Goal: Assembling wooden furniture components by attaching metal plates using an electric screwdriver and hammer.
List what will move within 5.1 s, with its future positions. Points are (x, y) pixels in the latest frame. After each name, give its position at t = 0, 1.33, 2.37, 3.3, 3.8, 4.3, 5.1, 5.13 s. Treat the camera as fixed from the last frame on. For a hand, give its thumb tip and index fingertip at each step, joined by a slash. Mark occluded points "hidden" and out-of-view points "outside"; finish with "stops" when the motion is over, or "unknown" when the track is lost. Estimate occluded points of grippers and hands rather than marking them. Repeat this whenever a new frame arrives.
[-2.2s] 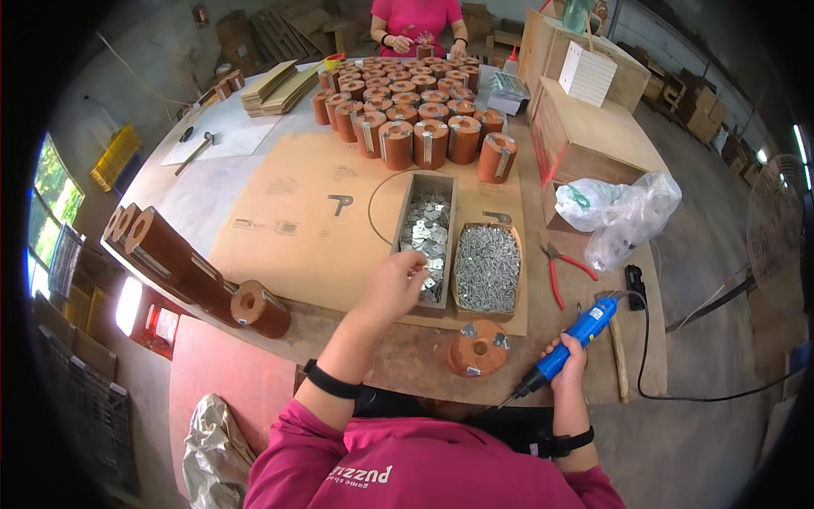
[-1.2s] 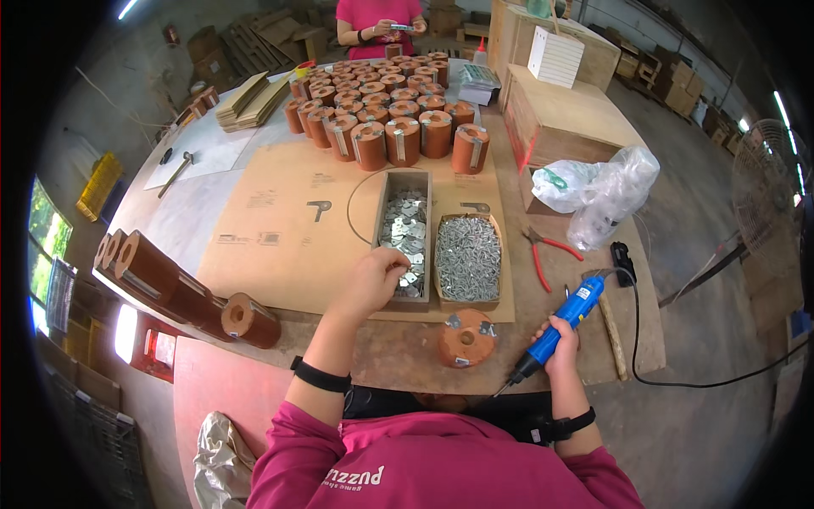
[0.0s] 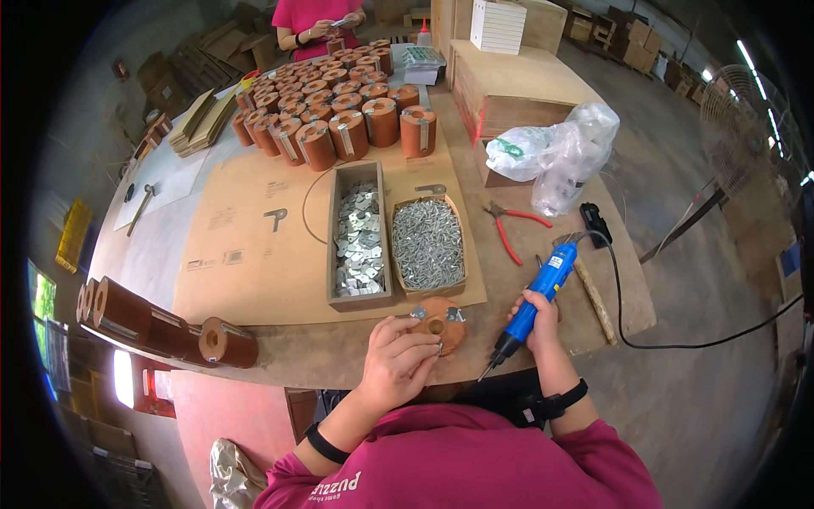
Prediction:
blue electric screwdriver: (535, 300) (526, 299) (517, 293) (520, 293) (521, 293) (543, 296) (532, 300) (532, 299)
brown wooden cylinder with metal strips: (436, 326) (435, 332) (437, 330) (439, 328) (439, 329) (453, 326) (444, 330) (443, 329)
left hand: (430, 357)/(434, 349) (447, 355)/(440, 336) (439, 351)/(440, 336) (440, 349)/(437, 335) (442, 352)/(438, 336) (456, 363)/(452, 333) (451, 361)/(447, 341) (450, 361)/(446, 341)
right hand: (528, 291)/(527, 290) (515, 290)/(516, 292) (506, 282)/(507, 289) unknown

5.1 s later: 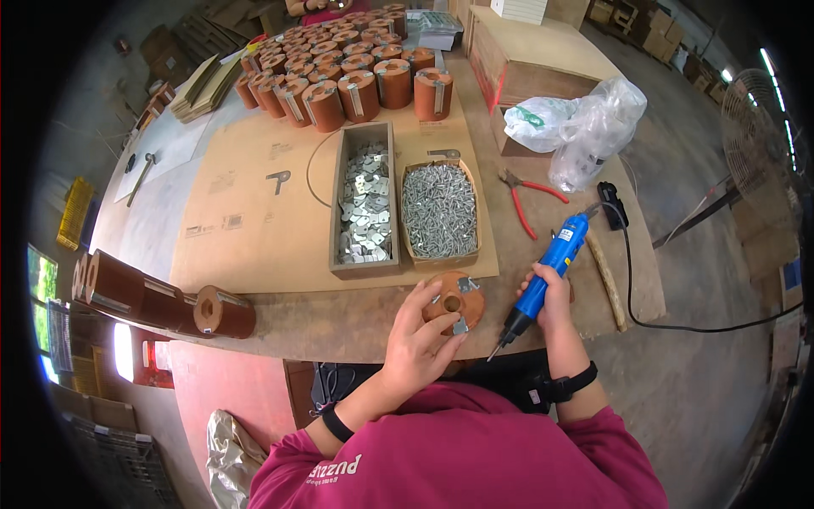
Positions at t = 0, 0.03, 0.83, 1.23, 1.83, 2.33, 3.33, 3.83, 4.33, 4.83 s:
blue electric screwdriver: (546, 277) (545, 276) (527, 267) (527, 267) (524, 266) (541, 275) (641, 259) (665, 296) (665, 303) (668, 303)
small screw: hidden hidden hidden hidden hidden hidden hidden (497, 341) (495, 343) (489, 359)
left hand: (458, 336)/(455, 315) (458, 337)/(455, 315) (453, 315)/(439, 272) (415, 213)/(416, 199) (414, 229)/(410, 223) (439, 221)/(430, 221) (464, 317)/(462, 312) (487, 350)/(485, 341) (487, 354)/(486, 346) (479, 365)/(482, 367)
right hand: (537, 264)/(536, 267) (536, 264)/(535, 267) (516, 256)/(516, 260) (512, 255)/(513, 259) (511, 256)/(510, 260) (533, 261)/(534, 263) (624, 268)/(630, 223) (668, 304)/(669, 239) (666, 315)/(666, 243) (668, 327)/(663, 221)

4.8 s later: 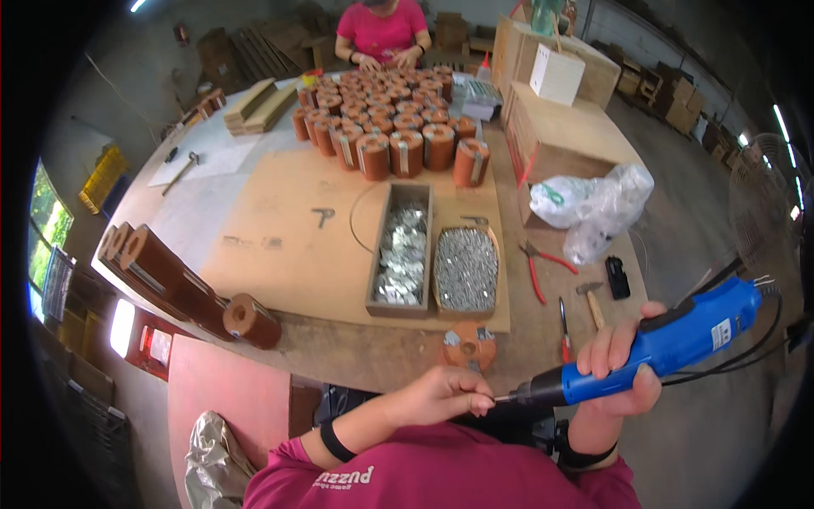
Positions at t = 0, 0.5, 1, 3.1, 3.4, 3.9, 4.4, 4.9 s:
blue electric screwdriver: (646, 351) (633, 334) (588, 317) (553, 292) (558, 281) (580, 301) (579, 302) (578, 288)
small screw: (497, 400) (488, 379) hidden hidden hidden hidden hidden hidden
left hand: (488, 403)/(489, 406) (484, 389)/(488, 377) (458, 377)/(477, 362) (480, 379)/(467, 358) stops
right hand: (644, 368)/(646, 290) (591, 352)/(617, 282) (503, 340)/(538, 285) (484, 334)/(502, 288) (495, 317)/(515, 269) (519, 324)/(544, 278) (514, 327)/(540, 281) (511, 322)/(533, 272)

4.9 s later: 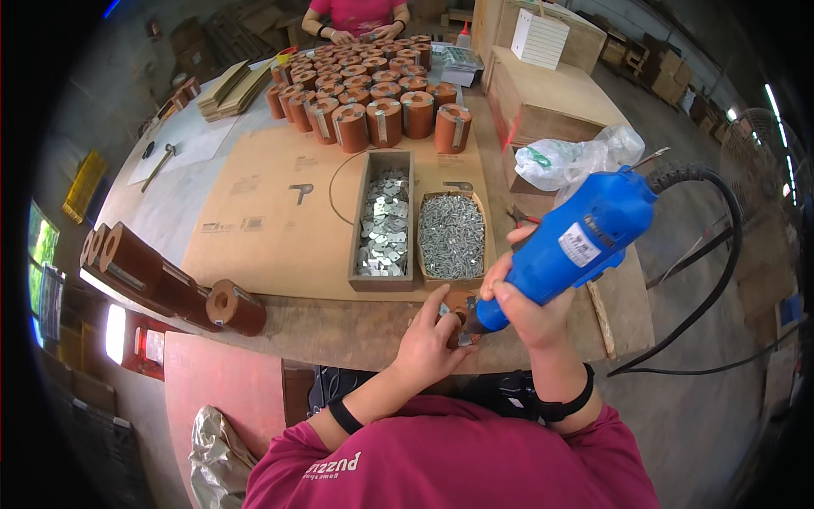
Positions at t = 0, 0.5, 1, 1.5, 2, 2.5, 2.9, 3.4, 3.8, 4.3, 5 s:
blue electric screwdriver: (567, 248) (569, 261) (571, 308) (561, 297) (524, 296) (524, 300) (523, 299) (522, 298) (518, 295) (525, 299) (505, 297)
brown wooden cylinder with metal strips: (458, 318) (458, 322) (460, 317) (459, 322) (457, 321) (458, 323) (455, 320) (459, 321) (457, 322) (462, 320) (417, 181)
left hand: (471, 351)/(456, 326) (468, 354)/(454, 327) (471, 349)/(458, 325) (466, 350)/(455, 333) (464, 352)/(455, 320) (462, 355)/(440, 298) (459, 352)/(437, 304) (470, 351)/(467, 297) (468, 349)/(473, 300) (462, 351)/(468, 311) (393, 285)/(368, 233)
right hand: (498, 287)/(518, 232) (548, 253)/(562, 233) (570, 298)/(576, 288) (557, 285)/(558, 280) (509, 296)/(520, 288) (508, 301)/(522, 289) unknown

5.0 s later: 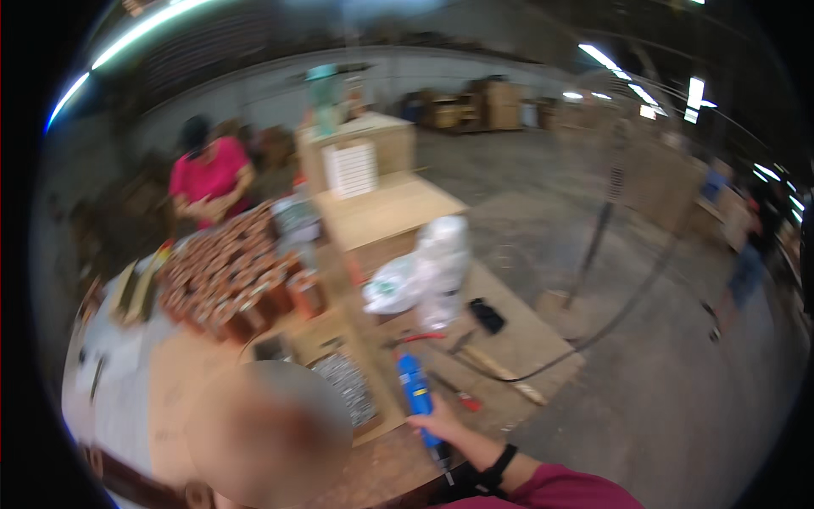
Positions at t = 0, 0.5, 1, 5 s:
brown wooden cylinder with metal strips: (296, 361) (254, 293) (279, 294) (284, 303)
left hand: (300, 450)/(263, 419) (261, 318)/(249, 290) (279, 311)/(267, 288) unknown
right hand: (408, 418)/(420, 402) (405, 416)/(413, 399) (404, 412)/(414, 398) (425, 401)/(433, 391)

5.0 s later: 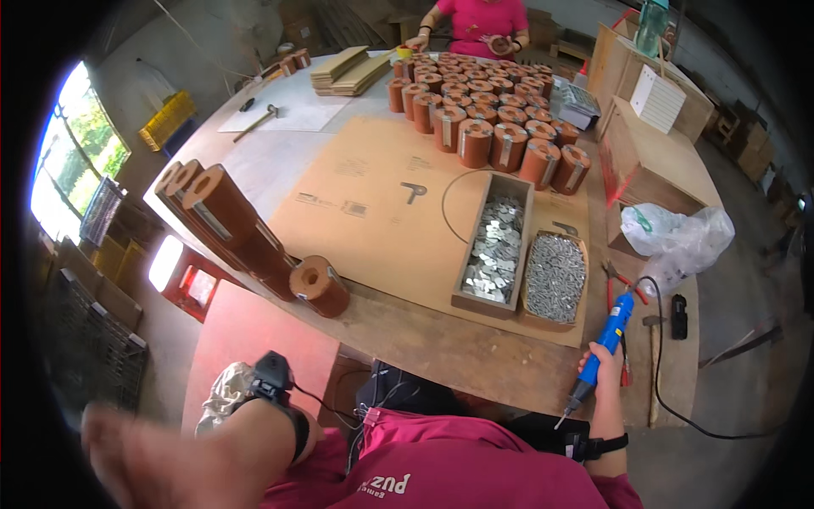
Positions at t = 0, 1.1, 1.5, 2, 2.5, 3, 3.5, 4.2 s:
blue electric screwdriver: (603, 347) (605, 348) (600, 347) (600, 315) stops
brown wooden cylinder with metal strips: (319, 286) (419, 328) (529, 351) (539, 352) (536, 352) (537, 355) (541, 356) hidden
wooden-handled hammer: (655, 370) (655, 370) (655, 370) (655, 370) (648, 353) (633, 451) (598, 449) (601, 433)
right hand: (593, 344)/(602, 340) (594, 345)/(602, 341) (585, 343)/(598, 336) (585, 330)/(603, 308) (640, 379)/(654, 369) (620, 467)/(630, 461) (582, 474)/(609, 444) (587, 457)/(607, 429)

